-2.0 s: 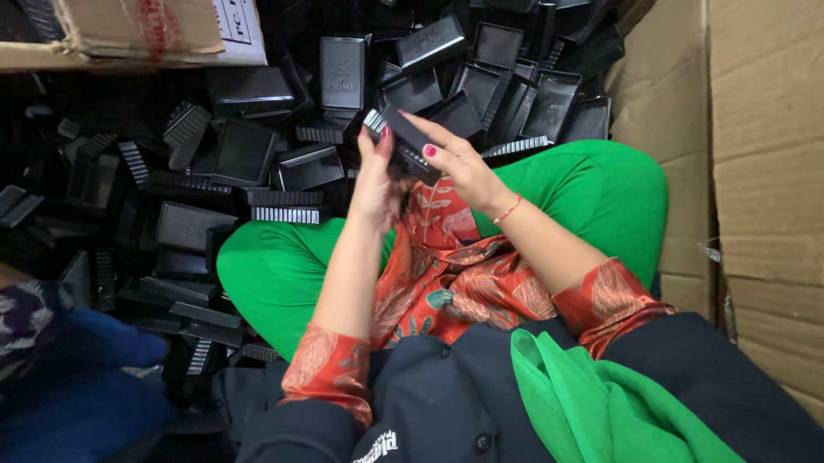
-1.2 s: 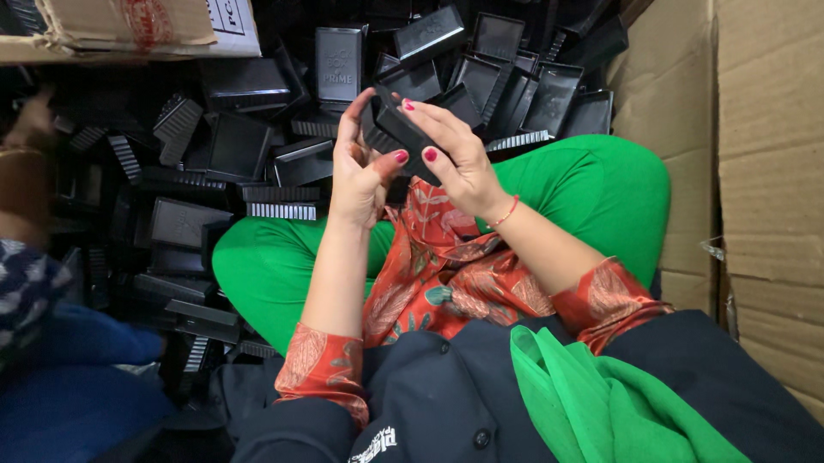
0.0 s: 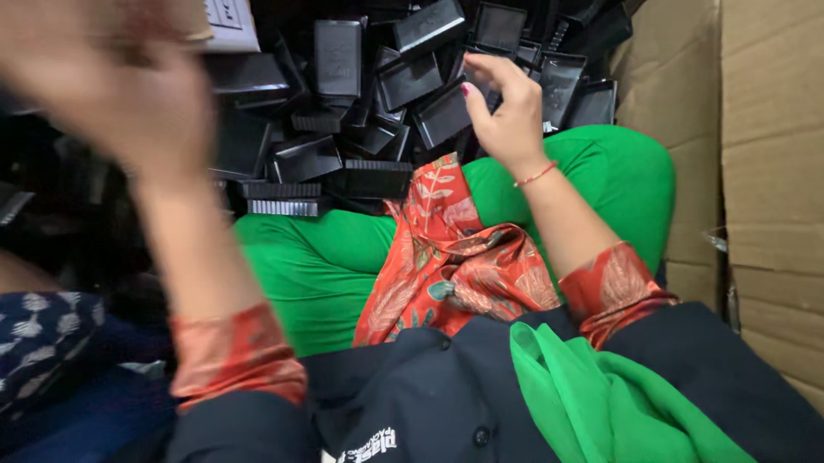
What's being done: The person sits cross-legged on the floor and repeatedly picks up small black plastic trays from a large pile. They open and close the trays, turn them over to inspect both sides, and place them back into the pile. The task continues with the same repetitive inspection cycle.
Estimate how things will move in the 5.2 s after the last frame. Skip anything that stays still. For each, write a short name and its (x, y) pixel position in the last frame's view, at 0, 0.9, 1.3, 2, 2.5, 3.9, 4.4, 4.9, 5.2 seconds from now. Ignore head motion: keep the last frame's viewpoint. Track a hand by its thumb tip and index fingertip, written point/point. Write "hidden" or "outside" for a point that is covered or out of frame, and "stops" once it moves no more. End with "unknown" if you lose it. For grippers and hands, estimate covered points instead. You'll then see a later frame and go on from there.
black smooth plastic tray lid: (444, 114) (485, 68) (521, 58) (566, 57) (550, 68) (420, 129) (400, 166) hidden hidden
black ribbed plastic tray: (337, 58) (337, 58) (337, 58) (337, 58) hidden (401, 126) (395, 149) hidden hidden
left hand: (170, 20)/outside (411, 160)/(409, 153) (435, 151)/(423, 131) (351, 54)/(343, 16) (374, 97)/(366, 44) (406, 138)/(382, 102) (398, 161)/(360, 157) (81, 13)/(27, 20) (334, 174)/(321, 157)
right hand: (467, 87)/(471, 57) (500, 63)/(527, 15) (536, 40)/(525, 24) (626, 42)/(561, 16) (599, 57)/(549, 19) (427, 148)/(408, 93) (411, 179)/(392, 141) (433, 115)/(426, 88) (398, 187)/(386, 149)

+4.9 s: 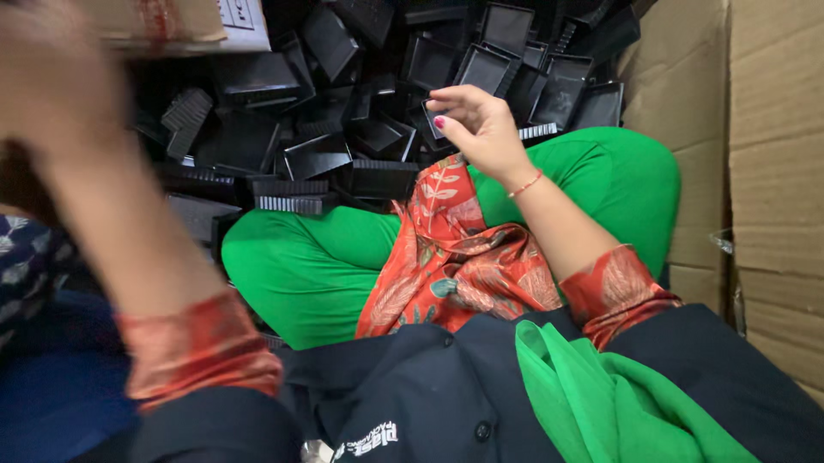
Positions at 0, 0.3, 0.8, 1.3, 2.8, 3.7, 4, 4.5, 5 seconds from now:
black ribbed plastic tray: (317, 157) (314, 153) (381, 137) (407, 138) (437, 142) (428, 133) (438, 147) (295, 173) hidden
black plastic tray: (382, 179) (378, 179) (496, 45) (486, 46) hidden hidden hidden hidden hidden
black smooth plastic tray lid: hidden hidden hidden hidden hidden (450, 132) (454, 142) (313, 160) hidden
left hand: (103, 20)/(52, 26) (342, 178)/(329, 161) (357, 149)/(347, 128) (417, 142)/(371, 108) (424, 149)/(442, 99) (446, 154)/(423, 90) (443, 151)/(420, 105) (335, 119)/(342, 109) (320, 128)/(376, 112)
right hand: (440, 121)/(434, 93) (405, 192)/(393, 154) (482, 73)/(496, 54) (419, 164)/(416, 126) (443, 33)/outside (458, 150)/(448, 110) (451, 183)/(453, 123) (355, 191)/(321, 191) (398, 22)/outside

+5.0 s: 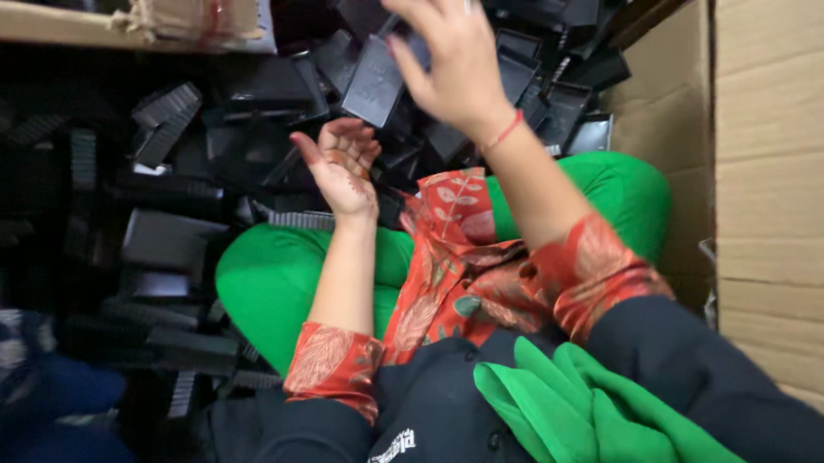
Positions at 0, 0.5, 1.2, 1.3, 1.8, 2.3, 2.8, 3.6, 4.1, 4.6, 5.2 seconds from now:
black ribbed plastic tray: (376, 81) (385, 111) (354, 141) (356, 140) (370, 144) (399, 150) (413, 165) (406, 166) (359, 170) hidden hidden
black smooth plastic tray lid: hidden hidden hidden hidden hidden (456, 87) (435, 151) (409, 156) (362, 161) hidden hidden
left hand: (292, 140)/(351, 127) (347, 132)/(354, 134) (318, 153)/(345, 104) (318, 147)/(358, 107) (332, 135)/(352, 100) (392, 126)/(384, 107) (411, 163)/(408, 113) (404, 163)/(385, 121) (269, 159)/(338, 146) (286, 148)/(354, 125) (306, 137)/(340, 132)
right hand: (391, 41)/outside (415, 128)/(385, 78) (433, 103)/(437, 75) (440, 106)/(443, 83) (419, 105)/(435, 74) (460, 106)/(454, 61) (439, 184)/(440, 136) (417, 205)/(420, 151) (389, 203)/(383, 140) unknown

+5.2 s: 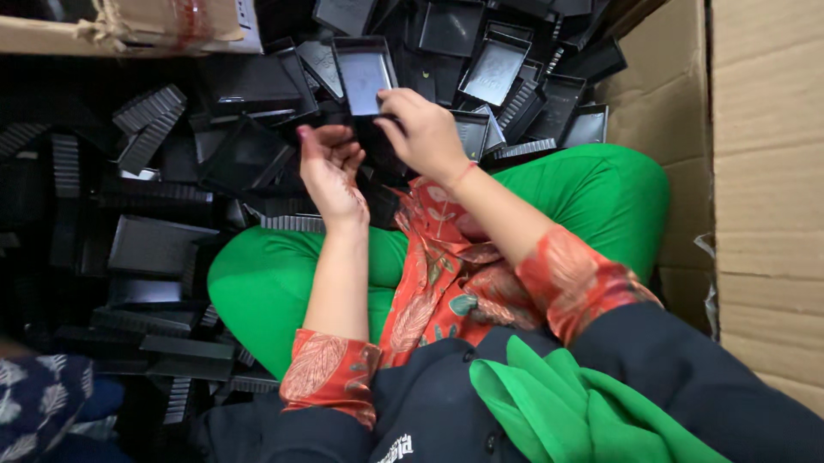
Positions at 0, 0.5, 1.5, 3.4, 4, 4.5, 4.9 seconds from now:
black ribbed plastic tray: (366, 77) (363, 140) (391, 146) hidden hidden hidden hidden
black smooth plastic tray lid: (467, 134) (467, 134) (436, 143) hidden hidden hidden hidden
black ribbed plastic tray: hidden hidden hidden (442, 162) (413, 167) (393, 176) (394, 181)
left hand: (299, 135)/(333, 128) (317, 130)/(367, 112) (388, 154)/(369, 97) (280, 146)/(350, 120) (306, 128)/(353, 122) (364, 137)/(389, 116) (361, 151)/(389, 120)
right hand: (379, 128)/(382, 116) (398, 158)/(384, 151) (424, 158)/(442, 134) (328, 8)/(330, 9) (433, 188)/(423, 155) (414, 186)/(391, 152) (526, 40)/(546, 30)

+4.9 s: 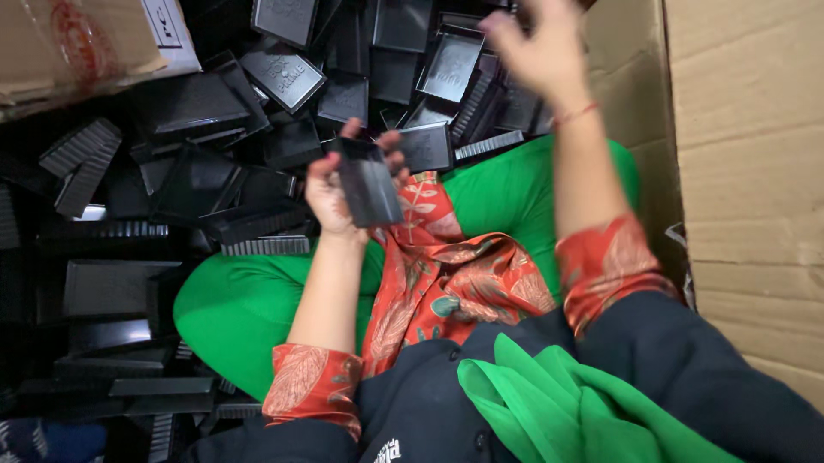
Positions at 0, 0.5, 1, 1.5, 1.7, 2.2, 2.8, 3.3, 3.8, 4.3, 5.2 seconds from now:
black ribbed plastic tray: (368, 183) (388, 173) (346, 145) (379, 158) (384, 160) (379, 156) (70, 172) hidden hidden hidden hidden
black smooth plastic tray lid: hidden (537, 24) (362, 140) (399, 146) (411, 143) (387, 146) (76, 142) hidden hidden hidden hidden
black plastic tray: hidden hidden hidden hidden hidden hidden hidden hidden (355, 106) (331, 162) (374, 139)
left hand: (332, 155)/(357, 120) (376, 163)/(373, 122) (341, 141)/(342, 105) (389, 176)/(362, 105) (387, 177)/(367, 106) (372, 156)/(347, 113) (235, 151)/(306, 127) (249, 153)/(302, 136) (285, 133)/(315, 135) (300, 166)/(296, 108) (384, 144)/(357, 109)
right hand: (490, 24)/(509, 12) (541, 27)/(551, 14) (402, 170)/(372, 129) (410, 191)/(385, 127) (419, 179)/(399, 112) (397, 186)/(388, 137) (270, 165)/(203, 148) (371, 39)/(371, 7) (372, 101)/(347, 69) (381, 160)/(368, 140) (434, 101)/(422, 73)

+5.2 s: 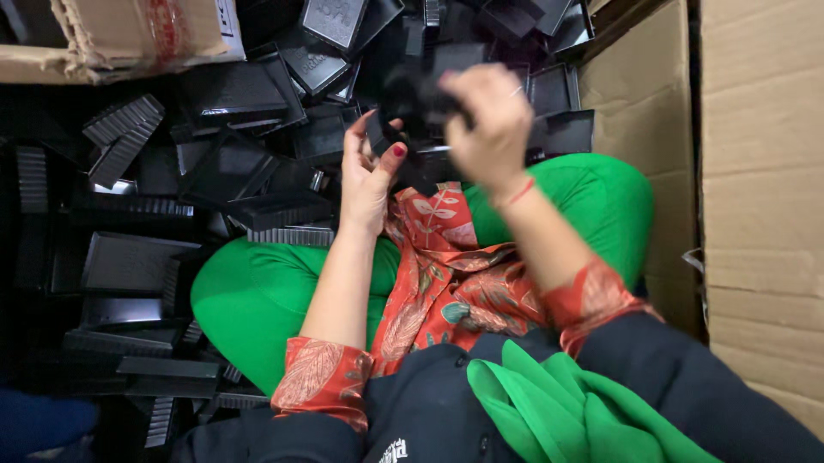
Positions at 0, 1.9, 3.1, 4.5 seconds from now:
black plastic tray: hidden hidden (306, 150) (383, 140)
left hand: (400, 149)/(376, 114) (272, 153)/(341, 127) (264, 152)/(320, 121) (401, 164)/(364, 95)
right hand: (454, 113)/(446, 85) outside (380, 107)/(378, 94) (412, 184)/(409, 115)

